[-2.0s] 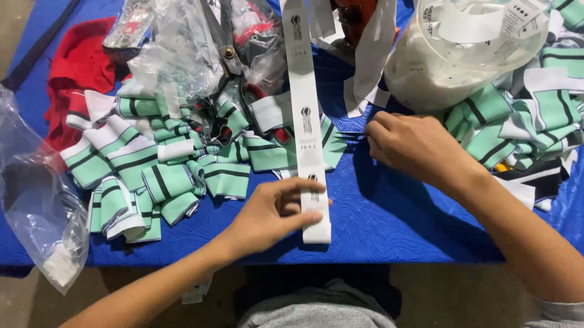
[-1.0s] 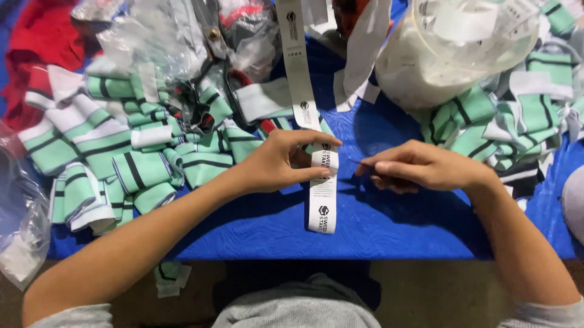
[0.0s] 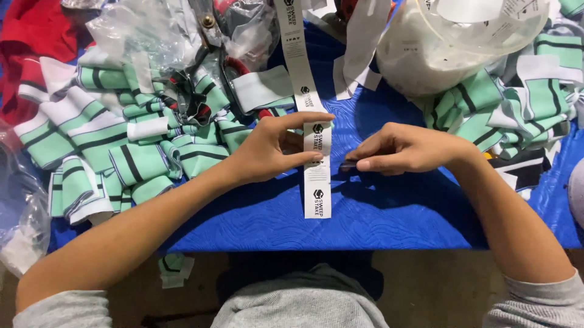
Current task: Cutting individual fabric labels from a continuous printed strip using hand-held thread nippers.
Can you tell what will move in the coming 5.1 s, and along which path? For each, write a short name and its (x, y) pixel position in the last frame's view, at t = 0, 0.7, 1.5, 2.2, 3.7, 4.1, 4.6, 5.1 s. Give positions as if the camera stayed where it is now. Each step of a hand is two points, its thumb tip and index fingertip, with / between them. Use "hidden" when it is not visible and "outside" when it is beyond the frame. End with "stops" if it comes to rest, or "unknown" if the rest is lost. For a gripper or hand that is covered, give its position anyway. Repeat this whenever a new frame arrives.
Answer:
red and green thread nippers: (349, 166) (348, 157) (342, 158) (343, 159) (340, 160) (338, 160) stops
left hand: (320, 158)/(333, 117) (322, 161)/(334, 139) (321, 169)/(339, 143) (321, 169)/(339, 144) (323, 174)/(340, 149) stops
right hand: (360, 168)/(361, 184) (354, 160)/(356, 177) (348, 163)/(328, 152) (348, 163)/(329, 153) (342, 162)/(324, 160) stops

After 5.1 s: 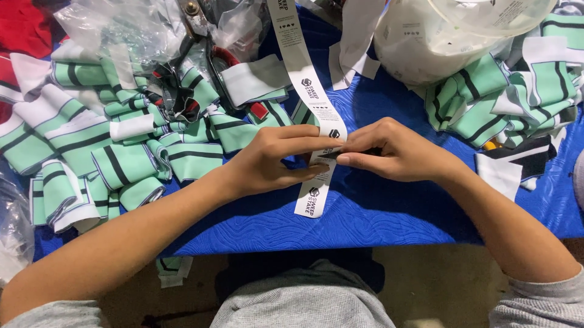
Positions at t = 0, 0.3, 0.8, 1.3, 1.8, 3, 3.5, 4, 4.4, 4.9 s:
white printed label strip: (311, 93) (311, 93) (311, 93) (311, 93) (311, 94) (296, 63) (295, 57) (305, 67) (312, 98) (301, 75)
red and green thread nippers: (335, 156) (335, 156) (334, 156) (333, 157) (331, 158) hidden (370, 118) stops
cut white fabric label: hidden hidden hidden hidden hidden (333, 161) outside hidden hidden hidden
left hand: (323, 169)/(340, 144) (323, 170)/(340, 144) (323, 170)/(342, 143) (324, 169)/(342, 141) (324, 169)/(342, 143) (317, 132)/(325, 94) (320, 132)/(328, 119) (331, 173)/(346, 125) (340, 223)/(363, 189) (332, 162)/(318, 78)
right hand: (339, 156)/(321, 155) (339, 158)/(321, 156) (335, 158)/(321, 157) (334, 159)/(325, 165) (329, 158)/(335, 173) (330, 144)/(321, 139) outside (458, 5)/(450, 54) (458, 11)/(474, 58) (342, 120)/(352, 148)

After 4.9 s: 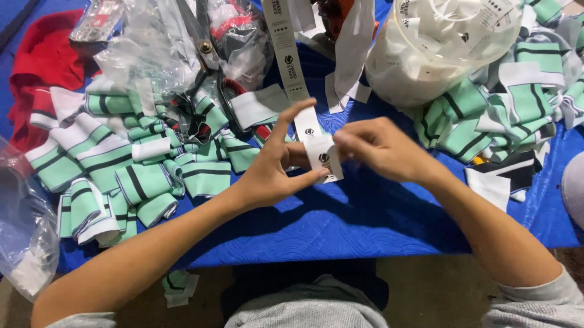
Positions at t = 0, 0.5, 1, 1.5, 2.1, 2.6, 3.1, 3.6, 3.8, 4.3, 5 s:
white printed label strip: (298, 100) (295, 111) (306, 118) (306, 115) (292, 111) (292, 114) (307, 116) (302, 114) (297, 113) (301, 115) (304, 117)
red and green thread nippers: (360, 135) (360, 135) (353, 138) (358, 138) (329, 143) (334, 174) (346, 138) (356, 119) (354, 160) (354, 164) (361, 162)
left hand: (328, 175)/(313, 102) (293, 122)/(288, 87) (316, 155)/(306, 107) (329, 204)/(330, 129) (302, 132)/(283, 87) (290, 116)/(277, 84) (324, 177)/(317, 121) (312, 144)/(316, 118) (298, 129)/(300, 104) (305, 134)/(303, 107) (314, 148)/(315, 117)
right hand: (335, 137)/(346, 162) (312, 187)/(327, 196) (348, 143)/(356, 133) (364, 146)/(363, 134) (311, 165)/(318, 162) (310, 198)/(316, 196) (322, 154)/(328, 155) (333, 138)/(338, 141) (322, 177)/(325, 179) (334, 181)/(333, 183) (340, 186)/(347, 188)

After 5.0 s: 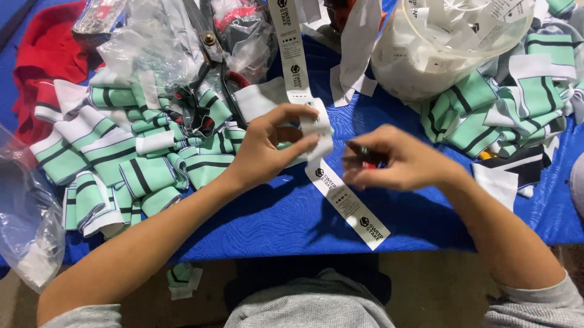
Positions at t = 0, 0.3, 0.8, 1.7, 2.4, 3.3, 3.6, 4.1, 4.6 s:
white printed label strip: (308, 111) (306, 112) (312, 123) (301, 130) (319, 122) (322, 124) stops
red and green thread nippers: (367, 157) (351, 181) (376, 123) (354, 145) (345, 148) (339, 150) stops
left hand: (319, 143)/(320, 112) (305, 125)/(303, 95) (322, 170)/(332, 134) (311, 144)/(307, 124) (321, 158)/(332, 127) (324, 166)/(337, 140) stops
right hand: (345, 181)/(352, 183) (341, 204)/(357, 203) (368, 137)/(361, 144) (359, 138)/(366, 169) (351, 151)/(335, 146) (340, 155)/(326, 155) (339, 157)/(321, 151) stops

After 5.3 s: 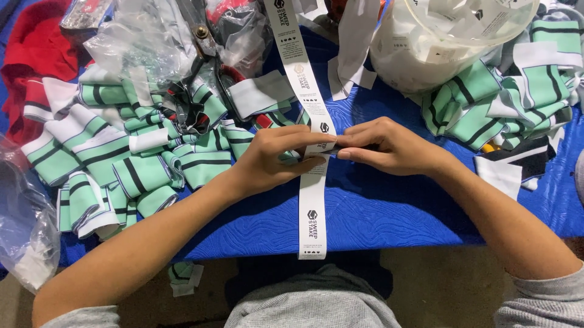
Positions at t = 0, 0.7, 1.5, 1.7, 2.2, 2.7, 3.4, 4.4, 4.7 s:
white printed label strip: (321, 120) (321, 122) (322, 123) (323, 123) (323, 123) (324, 124) (323, 124) (294, 74) (295, 74)
red and green thread nippers: (336, 148) (335, 148) (332, 149) (332, 148) (330, 149) (329, 150) (328, 150) (354, 123) (363, 118)
left hand: (320, 161)/(336, 137) (320, 163)/(336, 139) (321, 165)/(338, 142) (320, 164)/(337, 141) (320, 164)/(338, 141) (321, 164)/(339, 142) (323, 164)/(341, 141) (312, 138)/(313, 101) (317, 141)/(320, 108)
right hand: (341, 152)/(321, 149) (339, 151)/(323, 151) (334, 153)/(320, 153) (335, 152)/(320, 152) (333, 153)/(316, 151) (332, 152)/(315, 147) (327, 152)/(335, 168) (339, 134)/(340, 120) (324, 156)/(324, 151)

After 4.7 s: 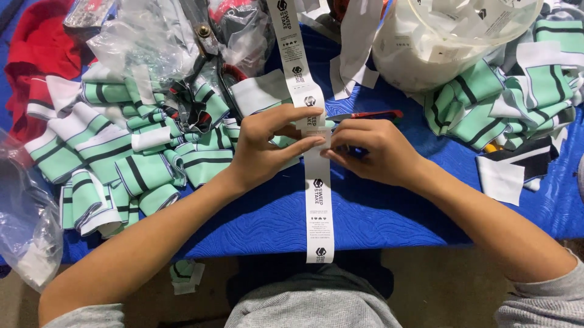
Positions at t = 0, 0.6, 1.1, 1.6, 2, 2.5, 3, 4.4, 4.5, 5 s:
longer cut white label piece: (318, 196) (322, 143) (331, 127) (336, 126) (344, 131) (338, 140) (327, 146) outside hidden hidden
left hand: (319, 140)/(322, 107) (323, 145)/(324, 137) (323, 141)/(320, 109) (321, 140)/(318, 135) (322, 147)/(321, 144) (329, 155)/(325, 149) (316, 132)/(318, 131) (326, 156)/(313, 102) (325, 157)/(311, 100) (309, 139)/(302, 104)
right hand: (326, 155)/(325, 151) (361, 94)/(391, 71) (350, 118)/(342, 120) (346, 129)/(339, 110) (362, 102)/(355, 115) (343, 115)/(342, 117) (343, 137)/(324, 140) outside outside (323, 136)/(327, 151)

